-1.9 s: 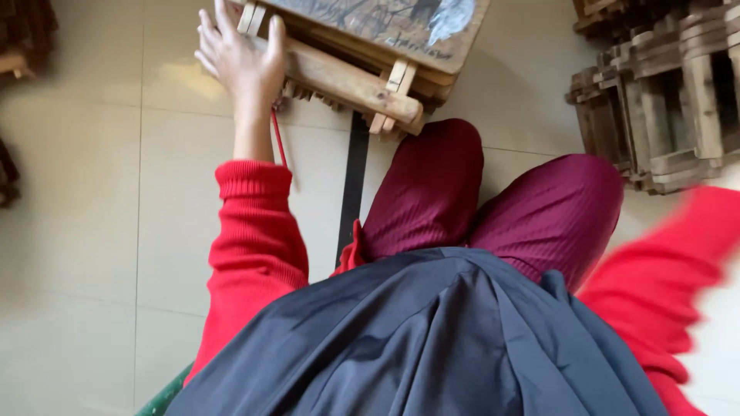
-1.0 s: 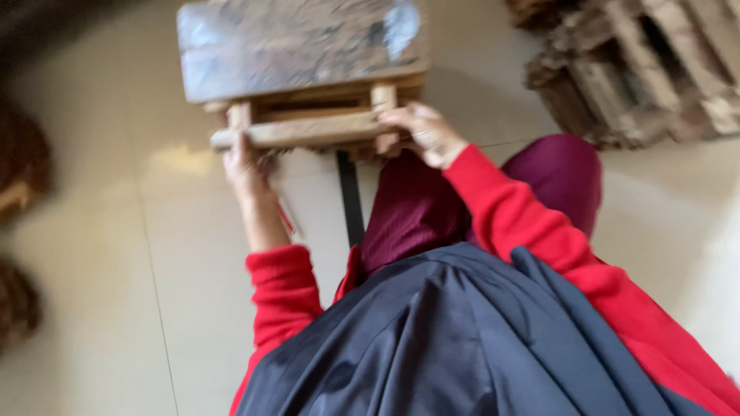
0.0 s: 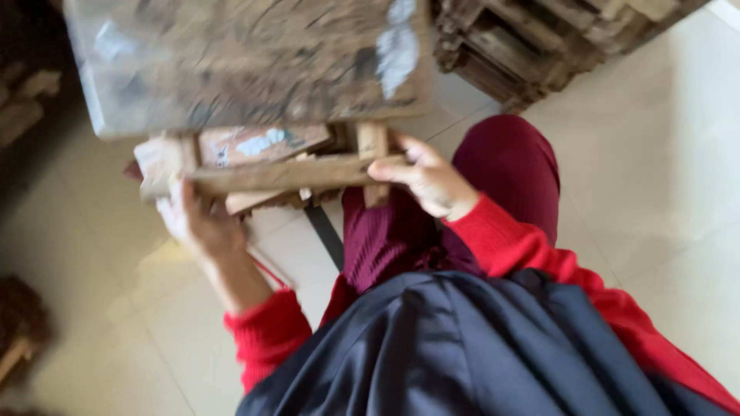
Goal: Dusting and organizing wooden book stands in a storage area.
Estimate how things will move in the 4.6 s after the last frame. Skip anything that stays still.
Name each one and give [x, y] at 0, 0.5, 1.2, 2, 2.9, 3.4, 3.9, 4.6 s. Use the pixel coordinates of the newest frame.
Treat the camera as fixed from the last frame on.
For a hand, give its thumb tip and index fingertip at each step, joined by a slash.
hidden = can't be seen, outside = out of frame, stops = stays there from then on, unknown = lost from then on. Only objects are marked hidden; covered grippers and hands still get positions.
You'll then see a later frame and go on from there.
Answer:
wooden book stand with black scribbles and a white patch: [254, 69] [282, 72] [266, 89] [452, 43] outside outside outside outside
light reddish wooden book stand with white lettering: [237, 150] [237, 150] [237, 150] [237, 150] [237, 150] [237, 150] [237, 150] [192, 127]
left hand: [179, 179]/[169, 177] [175, 155]/[165, 146] [168, 157]/[151, 155] [339, 66]/[323, 64] outside outside [332, 28]/[298, 13] [210, 186]/[179, 213]
right hand: [377, 162]/[367, 127] [379, 145]/[374, 120] [403, 66]/[398, 79] [587, 25]/[557, 29] outside outside outside [227, 110]/[223, 124]

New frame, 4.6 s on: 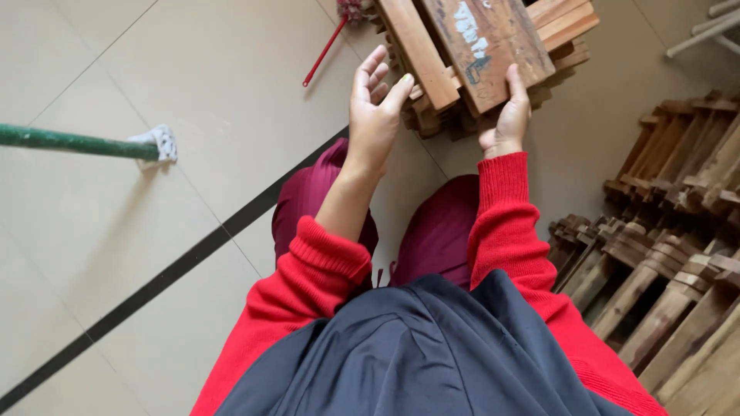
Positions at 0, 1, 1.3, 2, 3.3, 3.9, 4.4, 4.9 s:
light reddish wooden book stand with white lettering: [480, 40] [490, 73] [482, 109] [561, 310] outside outside hidden hidden
left hand: [408, 82]/[381, 51] [394, 168]/[383, 147] [386, 145]/[378, 150] [483, 254]/[507, 254] outside/[698, 400] outside [485, 193]/[489, 155] [384, 173]/[378, 150]
right hand: [515, 65]/[501, 58] [509, 88]/[497, 83] [510, 149]/[506, 134] outside/[591, 370] outside outside [546, 223]/[573, 219] [461, 89]/[467, 106]

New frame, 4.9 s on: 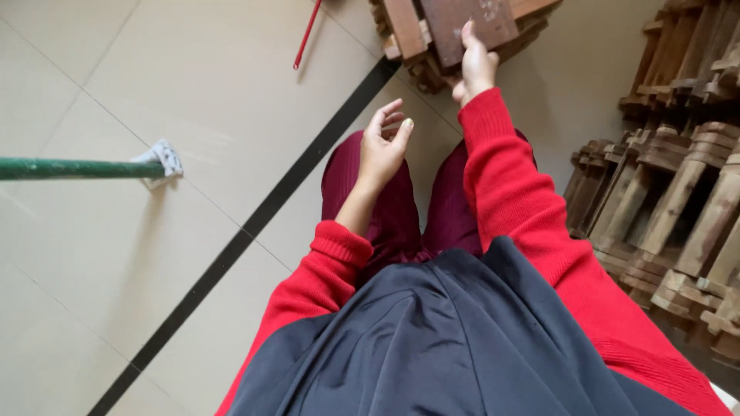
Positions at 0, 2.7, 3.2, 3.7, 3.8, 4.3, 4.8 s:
dark brown wooden book stand with white writing: [465, 23] [591, 182] [718, 272] outside outside outside outside
left hand: [410, 122]/[399, 100] [489, 163]/[501, 162] [571, 185]/[588, 179] [720, 213]/[725, 224] outside outside outside

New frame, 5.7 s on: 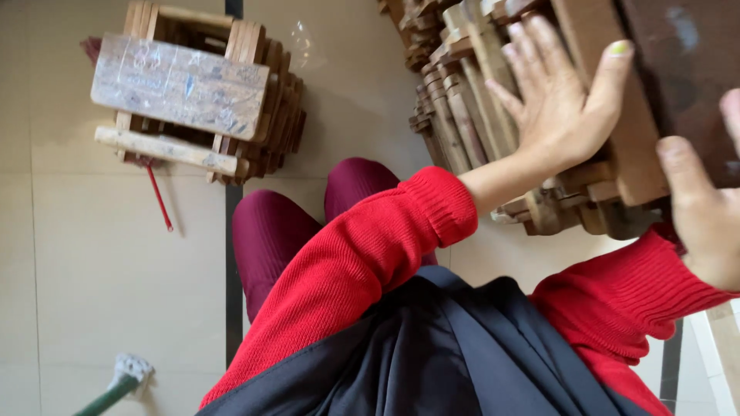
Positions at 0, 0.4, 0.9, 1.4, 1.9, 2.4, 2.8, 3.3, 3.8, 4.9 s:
dark brown wooden book stand with white writing: [682, 87] [572, 76] [572, 76] [572, 76] [572, 76] [572, 76] [572, 76] [572, 76] [572, 76] hidden
wooden book stand with white star doodles: [180, 88] [180, 88] [209, 110] [210, 115] [180, 145] [207, 187] [369, 173] [533, 176] [704, 141] outside
left hand: [617, 54]/[525, 18] [362, 97]/[347, 72] [210, 148]/[179, 167] [213, 156]/[197, 172] [212, 219]/[192, 226] [230, 312]/[193, 296] [334, 324]/[289, 290] [473, 334]/[413, 285] [585, 269]/[510, 213] [642, 146]/[553, 134]

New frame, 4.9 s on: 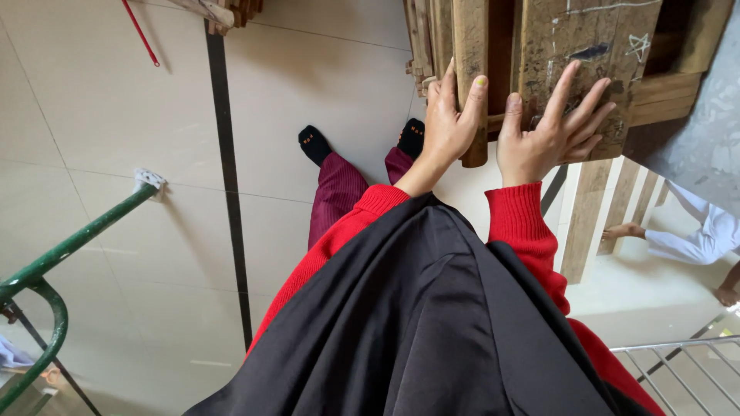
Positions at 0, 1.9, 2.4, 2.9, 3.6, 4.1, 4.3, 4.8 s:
wooden book stand with white star doodles: [578, 64] hidden [374, 83] stops
wooden book stand with dark ink stains: [202, 9] hidden hidden [247, 0] outside outside outside [179, 32]
left hand: [483, 85]/[451, 59] [370, 83]/[373, 76] [258, 97]/[260, 91] [245, 95]/[245, 97] [240, 87]/[242, 89] [234, 92]/[234, 93] [206, 84]/[211, 88] [112, 85]/[156, 76]

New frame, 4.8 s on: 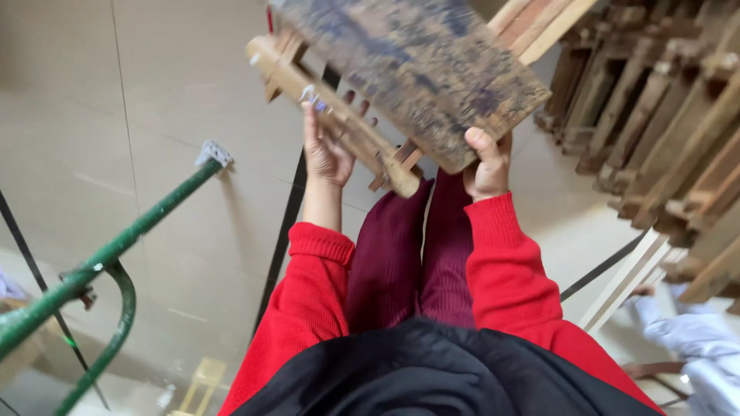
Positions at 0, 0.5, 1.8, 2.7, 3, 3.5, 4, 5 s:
wooden book stand with dark ink stains: [410, 72] [444, 132] outside outside outside outside outside hidden
left hand: [304, 108]/[327, 91] [353, 161]/[363, 164] outside/[714, 220] outside outside outside [665, 182]/[647, 130] [378, 86]/[366, 71]
right hand: [476, 132]/[486, 97] [506, 251]/[515, 208] outside outside outside outside outside outside

